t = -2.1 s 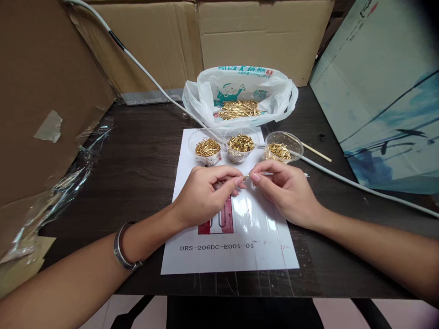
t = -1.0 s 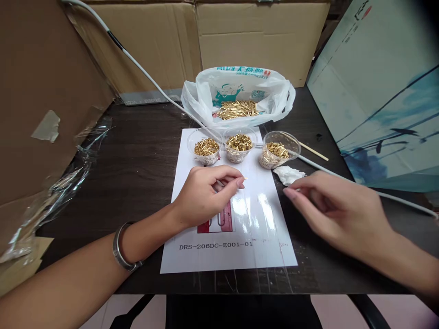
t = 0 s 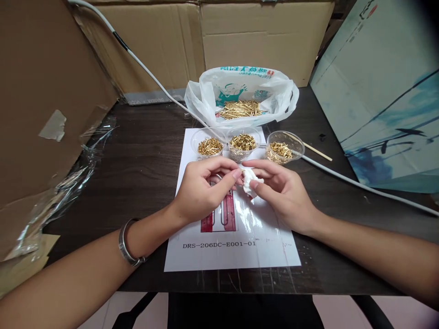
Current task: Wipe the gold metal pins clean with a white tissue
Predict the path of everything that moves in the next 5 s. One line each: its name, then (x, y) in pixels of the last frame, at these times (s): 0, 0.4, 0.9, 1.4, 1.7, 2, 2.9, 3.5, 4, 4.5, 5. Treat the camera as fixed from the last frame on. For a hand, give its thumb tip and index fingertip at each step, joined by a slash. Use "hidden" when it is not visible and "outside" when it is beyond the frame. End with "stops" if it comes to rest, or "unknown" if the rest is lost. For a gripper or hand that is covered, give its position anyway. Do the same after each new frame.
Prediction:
crumpled white tissue: (250, 181) (259, 180) (263, 182) (259, 183) (255, 180) (258, 179) (260, 188) (258, 187) (269, 195) (264, 185) (258, 183)
gold metal pin: (242, 173) (246, 177) (249, 179) (248, 177) (247, 175) (245, 174) (247, 183) (246, 179) stops
left hand: (242, 176)/(244, 174) (244, 181)/(246, 180) (246, 184)/(248, 185) (248, 181)/(248, 181) (248, 178)/(248, 179) (245, 177)/(244, 178) (247, 184)/(245, 186) (246, 182)/(245, 182) (245, 182)/(244, 183) (245, 181)/(244, 182) (248, 183)/(248, 183)
right hand: (251, 184)/(245, 166) (255, 179)/(252, 182) (261, 169)/(248, 177) (256, 178)/(255, 178) (257, 177)/(252, 176) (248, 186)/(239, 173) (247, 189)/(247, 194) (247, 193)/(245, 191) (253, 199)/(242, 202) (265, 178)/(240, 179) (253, 183)/(252, 187)

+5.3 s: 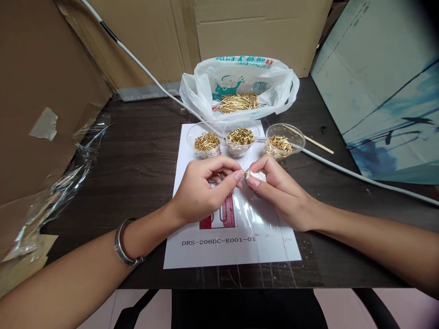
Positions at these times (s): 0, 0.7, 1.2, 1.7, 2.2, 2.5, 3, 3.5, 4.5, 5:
crumpled white tissue: (257, 177) (257, 181) (256, 182) (256, 183) (255, 184) (255, 185) (252, 185) (255, 185) stops
left hand: (244, 177)/(243, 176) (244, 180)/(245, 179) (245, 182)/(245, 184) (245, 184)/(246, 187) (244, 186)/(246, 187) (244, 186)/(246, 189) stops

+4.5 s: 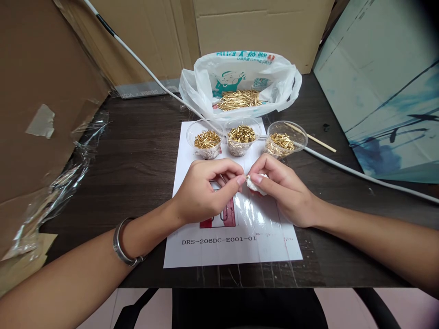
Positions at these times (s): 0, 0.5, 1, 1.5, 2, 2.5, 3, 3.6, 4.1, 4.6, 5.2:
crumpled white tissue: (257, 184) (257, 181) (261, 175) (259, 175) (261, 171) (263, 168) (262, 168) (263, 169) (263, 166) (264, 169) (261, 174)
gold metal pin: (247, 176) (247, 177) (247, 176) (248, 174) (248, 171) (247, 166) (247, 167) (247, 169) (247, 166) (248, 168) (244, 175)
left hand: (244, 182)/(245, 184) (245, 181)/(245, 184) (244, 180)/(244, 183) (247, 179)/(248, 182) (248, 175)/(247, 176) (244, 170)/(244, 169) (245, 169)/(242, 177) (244, 171)/(246, 173) (245, 171)/(247, 172) (245, 172)/(248, 175) (241, 176)/(243, 184)
right hand: (254, 175)/(255, 183) (252, 179)/(253, 183) (253, 182)/(255, 176) (254, 176)/(254, 176) (254, 173)/(253, 174) (256, 169)/(254, 168) (253, 170)/(253, 170) (254, 169)/(252, 170) (253, 167)/(252, 169) (253, 167)/(253, 170) (250, 174)/(250, 178)

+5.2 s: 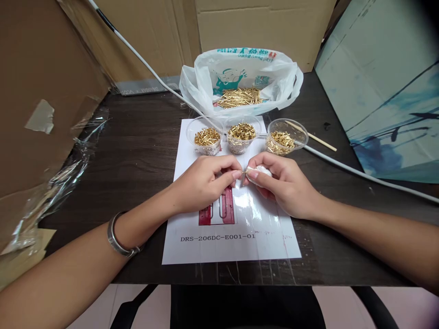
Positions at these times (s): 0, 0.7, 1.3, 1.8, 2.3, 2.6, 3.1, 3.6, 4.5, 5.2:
crumpled white tissue: (261, 172) (262, 175) (262, 173) (263, 171) (262, 172) (262, 172) (261, 170) (260, 171) (327, 189) (327, 189)
left hand: (241, 174)/(242, 182) (238, 177)/(239, 186) (241, 174)/(242, 182) (241, 173)/(244, 180) (239, 174)/(241, 181) (241, 176)/(244, 182) (240, 172)/(238, 181) (240, 172)/(239, 183) (239, 171)/(232, 183) (246, 172)/(248, 178)
right hand: (249, 171)/(249, 176) (248, 175)/(247, 179) (249, 173)/(246, 178) (247, 169)/(246, 175) (247, 169)/(246, 174) (247, 168)/(245, 174) (247, 168)/(246, 174) (246, 170)/(245, 175) (270, 118)/(264, 126) (283, 131)/(293, 131)

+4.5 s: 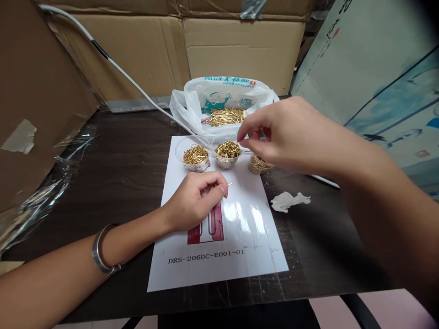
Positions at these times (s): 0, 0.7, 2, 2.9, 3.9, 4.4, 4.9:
gold metal pin: (228, 185) (233, 186) (224, 176) (223, 174) (232, 181) stops
left hand: (226, 188)/(220, 200) (233, 189)/(235, 194) (225, 174)/(224, 190) (223, 171)/(222, 181) (232, 188)/(231, 196) (232, 186)/(237, 192) (231, 183)/(236, 190)
right hand: (251, 141)/(246, 147) (265, 150)/(272, 150) (228, 178)/(229, 183) (234, 178)/(234, 178) (237, 177)/(237, 183) (237, 177)/(237, 184) (235, 181)/(236, 184)

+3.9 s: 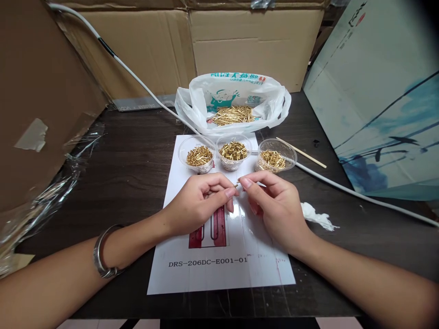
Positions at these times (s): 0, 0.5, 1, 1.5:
left hand: (237, 192)/(236, 201) (237, 191)/(242, 197) (236, 187)/(242, 196) (236, 184)/(237, 196)

